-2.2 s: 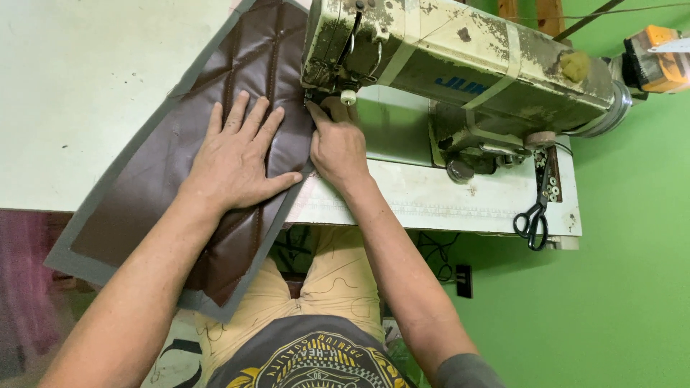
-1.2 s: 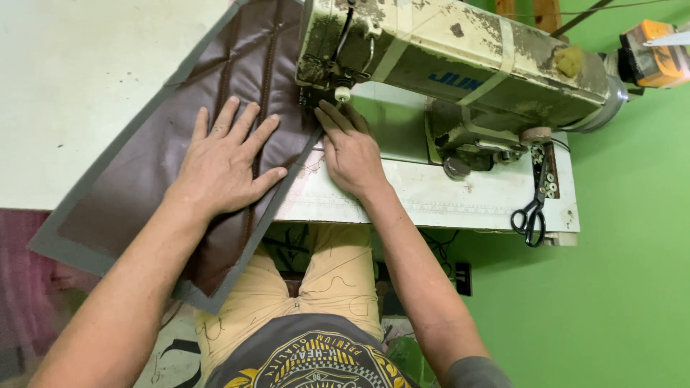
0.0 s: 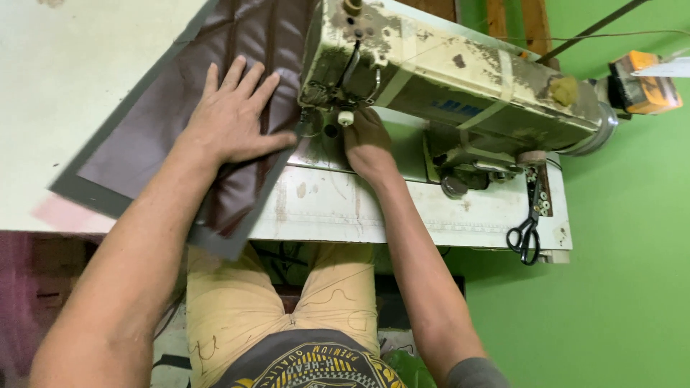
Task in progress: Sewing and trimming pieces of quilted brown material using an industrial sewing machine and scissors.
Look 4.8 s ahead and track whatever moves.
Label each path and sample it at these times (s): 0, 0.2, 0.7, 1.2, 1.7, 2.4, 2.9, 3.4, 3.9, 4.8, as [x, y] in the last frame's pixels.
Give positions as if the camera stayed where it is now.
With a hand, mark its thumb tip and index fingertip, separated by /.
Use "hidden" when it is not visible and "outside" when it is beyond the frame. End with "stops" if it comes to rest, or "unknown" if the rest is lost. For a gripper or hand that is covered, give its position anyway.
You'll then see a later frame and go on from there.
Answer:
quilted brown panel with grey border: [211, 102] [222, 108] [229, 111] [233, 113] [237, 138] [201, 155] [178, 192] [172, 196] [165, 194] [161, 193]
black scissors: [532, 221] [532, 221] [532, 221] [532, 221] [532, 221] [532, 221] [532, 221] [532, 221] [532, 221] [309, 255]
left hand: [290, 130]/[275, 73] [241, 88]/[252, 59] [183, 96]/[203, 66] [284, 152]/[272, 102] [299, 154]/[270, 120] [289, 173]/[262, 116] [264, 221]/[247, 161] [274, 215]/[246, 184] [271, 209]/[244, 195] [253, 206]/[247, 209]
right hand: [345, 125]/[348, 116] [365, 156]/[366, 148] [523, 186]/[510, 188] [622, 149]/[617, 150] [631, 118]/[616, 122] [615, 103]/[608, 125] [593, 91]/[605, 113] [585, 165]/[575, 173] [521, 235]/[535, 237] [321, 274]/[316, 277]

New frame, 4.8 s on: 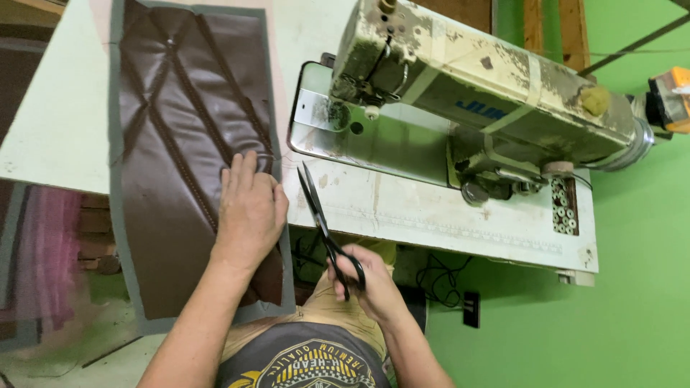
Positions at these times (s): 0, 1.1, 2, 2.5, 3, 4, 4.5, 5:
quilted brown panel with grey border: [199, 167] [183, 186] [222, 209] [218, 226] [199, 224] [201, 225] [201, 225] [208, 217]
black scissors: [328, 239] [577, 239] [562, 231] stops
left hand: [280, 189]/[274, 192] [259, 136]/[253, 101] [304, 190]/[327, 154] [295, 210]/[314, 174] [273, 203]/[288, 165] [275, 200]/[287, 165] [274, 200]/[287, 165] [279, 196]/[295, 162]
right hand: [337, 261]/[332, 265] [560, 249]/[559, 257] [496, 198]/[496, 187] [336, 134]/[345, 121] [339, 122]/[344, 115] [337, 143]/[336, 142] [341, 129]/[344, 126] [353, 104]/[359, 115]

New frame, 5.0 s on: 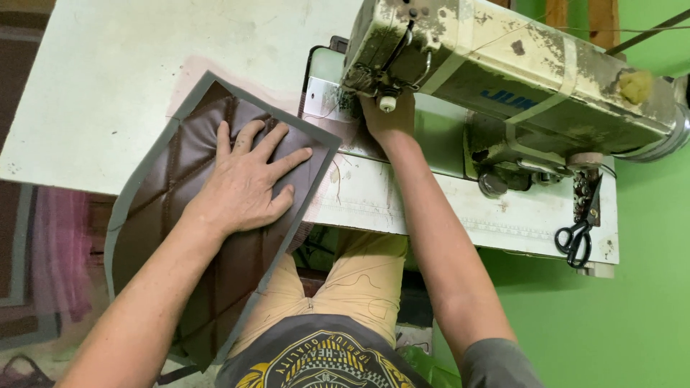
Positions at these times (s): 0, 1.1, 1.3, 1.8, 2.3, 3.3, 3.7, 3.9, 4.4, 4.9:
quilted brown panel with grey border: [218, 216] [229, 183] [227, 175] [233, 175] [234, 201] [230, 170] [231, 173] [229, 172] [226, 172] [216, 163]
left hand: [289, 192]/[305, 156] [318, 164]/[330, 123] [332, 139]/[342, 97] [329, 143]/[339, 101] [318, 186]/[331, 142] [330, 144]/[342, 101] [334, 138]/[343, 96] [335, 137]/[340, 95] [328, 165]/[323, 115] [330, 147]/[326, 97]
right hand: [365, 92]/[370, 103] [349, 143]/[342, 129] [362, 131]/[356, 112] [360, 133]/[355, 114] [346, 148]/[349, 119] [362, 122]/[356, 109] [361, 115]/[355, 103] [362, 117]/[355, 102] [359, 118]/[354, 102] [362, 105]/[358, 92]

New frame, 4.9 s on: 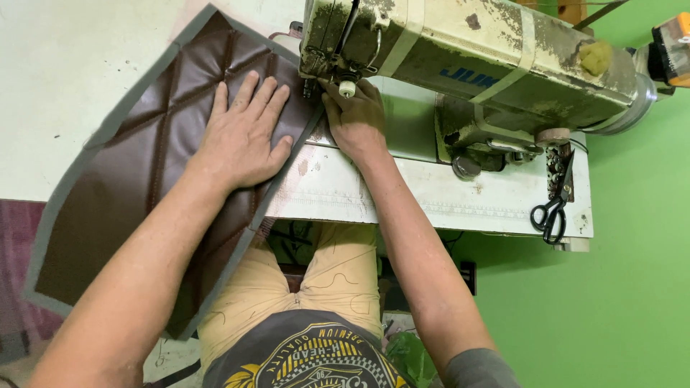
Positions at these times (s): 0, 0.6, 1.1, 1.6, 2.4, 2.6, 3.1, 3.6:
quilted brown panel with grey border: [172, 164] [161, 153] [156, 154] [183, 155] [253, 188] [259, 192] [261, 196] [270, 198]
left hand: [292, 139]/[285, 87] [290, 113]/[286, 61] [292, 107]/[287, 56] [277, 132]/[272, 70] [315, 152]/[296, 105] [303, 142]/[294, 115] [314, 156]/[294, 108] [320, 155]/[309, 113]
right hand: [326, 94]/[321, 81] [333, 82]/[355, 94] [335, 81]/[357, 88] [626, 122]/[613, 125] [628, 111]/[652, 101] [380, 204]/[393, 181] [339, 252]/[359, 225] [355, 251]/[353, 225]

